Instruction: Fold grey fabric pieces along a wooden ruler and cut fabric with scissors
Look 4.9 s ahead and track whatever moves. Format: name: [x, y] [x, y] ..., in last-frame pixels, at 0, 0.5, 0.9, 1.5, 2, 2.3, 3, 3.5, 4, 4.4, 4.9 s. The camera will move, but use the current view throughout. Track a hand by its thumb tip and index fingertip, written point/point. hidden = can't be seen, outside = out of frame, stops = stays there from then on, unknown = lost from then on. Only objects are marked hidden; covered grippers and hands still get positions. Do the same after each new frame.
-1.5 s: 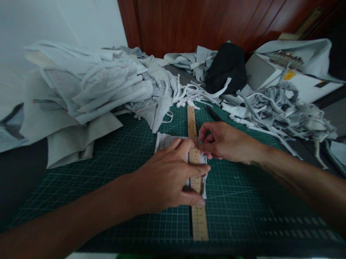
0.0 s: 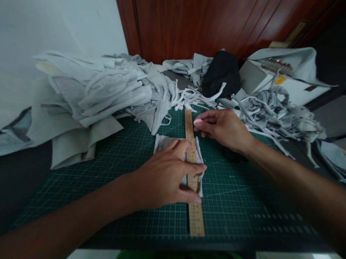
wooden ruler: [192, 160] [192, 164] [193, 163] [184, 162] [196, 158] [195, 148] [200, 145] [218, 149] [195, 166] [202, 170] [201, 163]
small grey fabric piece: [176, 158] [180, 165] [181, 165] [176, 164] [187, 163] [189, 158] [188, 162] [187, 161] [183, 159] [185, 160] [186, 161]
pink tailor's chalk: [198, 123] [231, 168] hidden hidden hidden hidden hidden hidden hidden hidden hidden
left hand: [201, 206]/[207, 171] [201, 202]/[205, 154] [195, 178]/[203, 148] [173, 187]/[173, 189] [202, 186]/[197, 189] [201, 181]/[193, 175] [202, 187]/[201, 166] [202, 186]/[200, 146] [192, 172]/[189, 142] [193, 175]/[200, 133] [196, 179]/[201, 150]
right hand: [195, 125]/[195, 125] [219, 169]/[221, 177] [199, 182]/[209, 186] [202, 145]/[200, 148] [203, 159]/[204, 160] [199, 138]/[196, 139] [205, 155]/[211, 158] [216, 157]/[214, 127] [196, 203]/[184, 166] [206, 159]/[200, 155] [205, 162]/[195, 150]

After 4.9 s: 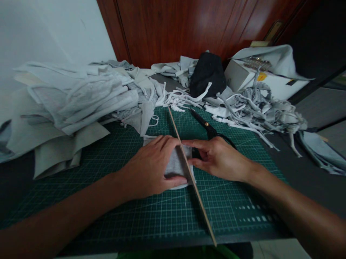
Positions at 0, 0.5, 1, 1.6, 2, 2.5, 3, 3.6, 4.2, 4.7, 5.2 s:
wooden ruler: [187, 163] [188, 166] [178, 166] [169, 162] [164, 161] [164, 160] [176, 155] [178, 164] [180, 167] stops
small grey fabric piece: [172, 161] [171, 160] [171, 162] [174, 163] [170, 164] [170, 164] [165, 170] [163, 162] [165, 165] stops
left hand: [183, 179]/[186, 150] [191, 178]/[193, 151] [181, 169]/[182, 152] [170, 162]/[178, 147] [165, 160]/[174, 146] [170, 161]/[175, 146] [183, 151]/[184, 142] [183, 167]/[184, 161] [187, 184]/[187, 159] [182, 194]/[187, 161] [182, 196]/[184, 162]
right hand: [192, 161]/[182, 150] [191, 169]/[187, 164] [186, 184]/[187, 141] [185, 189]/[183, 141] [185, 188]/[179, 144] [188, 191]/[182, 140] [188, 197]/[181, 145] [189, 197]/[183, 140] stops

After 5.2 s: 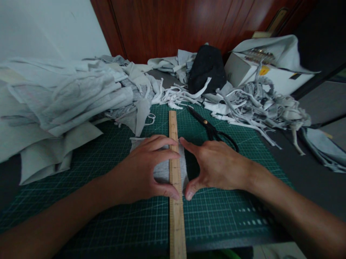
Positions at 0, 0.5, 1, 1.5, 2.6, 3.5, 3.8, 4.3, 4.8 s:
wooden ruler: [175, 171] [175, 171] [175, 172] [175, 172] [175, 172] [175, 172] [175, 173] [174, 170] [164, 185]
small grey fabric piece: [161, 168] [161, 167] [161, 168] [160, 168] [161, 168] [161, 168] [161, 169] [162, 169] [154, 171]
pink tailor's chalk: hidden hidden hidden [188, 184] [181, 190] [179, 142] [187, 131] hidden hidden
left hand: [179, 199]/[181, 162] [181, 201]/[181, 158] [178, 199]/[180, 161] [180, 203]/[180, 166] [179, 202]/[177, 166] [180, 205]/[179, 164] [180, 204]/[185, 160] [181, 202]/[182, 165] [154, 223]/[171, 181]
right hand: [185, 200]/[181, 137] [184, 200]/[181, 138] [191, 160]/[182, 154] [184, 187]/[183, 195] [187, 198]/[185, 198] [178, 141]/[181, 136] [187, 132]/[184, 131] [194, 180]/[203, 189] [192, 156]/[193, 161]

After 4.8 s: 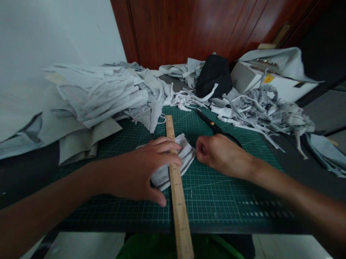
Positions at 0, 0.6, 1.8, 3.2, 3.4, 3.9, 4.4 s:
wooden ruler: [175, 174] [173, 173] [162, 173] [186, 167] stops
small grey fabric piece: [167, 162] [178, 151] [175, 154] [176, 157] stops
left hand: [166, 204]/[181, 171] [182, 187]/[180, 174] [166, 194]/[160, 186] [194, 179]/[194, 151] [193, 181]/[191, 147] [192, 181]/[189, 146] [191, 183]/[191, 141]
right hand: [199, 152]/[200, 156] [184, 165]/[189, 151] [192, 184]/[192, 133] [192, 185]/[193, 153] [193, 185]/[187, 160] [191, 175]/[186, 148] [194, 175]/[186, 141]

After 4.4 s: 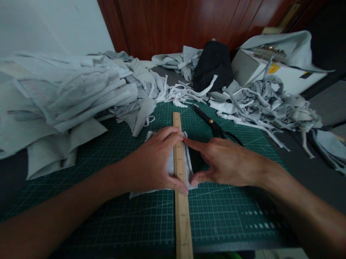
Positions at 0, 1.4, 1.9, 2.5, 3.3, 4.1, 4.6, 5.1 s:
pink tailor's chalk: hidden hidden hidden hidden hidden [190, 166] [190, 175] [190, 179]
left hand: [188, 193]/[187, 144] [192, 197]/[193, 142] [187, 198]/[189, 142] [190, 199]/[189, 141] [188, 195]/[192, 155] [191, 199]/[195, 157] [186, 196]/[190, 157] [186, 197]/[189, 156]
right hand: [192, 183]/[183, 142] [190, 189]/[184, 147] [189, 190]/[184, 139] [189, 190]/[184, 140] [189, 190]/[184, 146] [184, 170]/[180, 163] [183, 182]/[186, 175] [187, 193]/[189, 185]

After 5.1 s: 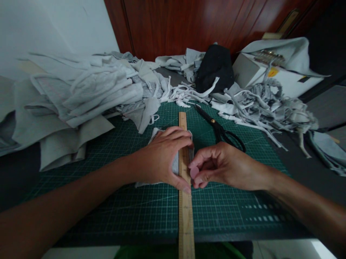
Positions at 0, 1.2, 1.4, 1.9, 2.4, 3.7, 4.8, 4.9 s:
wooden ruler: [184, 173] [183, 169] [183, 169] [182, 169] [183, 170] [186, 166] stops
small grey fabric piece: [173, 161] [172, 160] [173, 160] [173, 160] [173, 159] [186, 98] [187, 105] [189, 111]
pink tailor's chalk: [194, 172] [191, 176] [191, 170] [189, 149] [188, 122] hidden hidden hidden
black scissors: [217, 127] [217, 127] [217, 127] [217, 127] [217, 127] [220, 127] [225, 100] [227, 101]
left hand: [189, 191]/[192, 153] [191, 191]/[189, 148] [192, 193]/[189, 148] [192, 196]/[188, 151] [190, 190]/[189, 146] [185, 70]/[194, 51] [193, 122]/[188, 83] [190, 118]/[181, 93]
right hand: [191, 185]/[193, 178] [190, 184]/[194, 187] [188, 178]/[195, 177] [189, 155]/[193, 150] [185, 127]/[191, 122] [231, 145]/[223, 133] [207, 117]/[214, 117] [208, 117]/[216, 116]

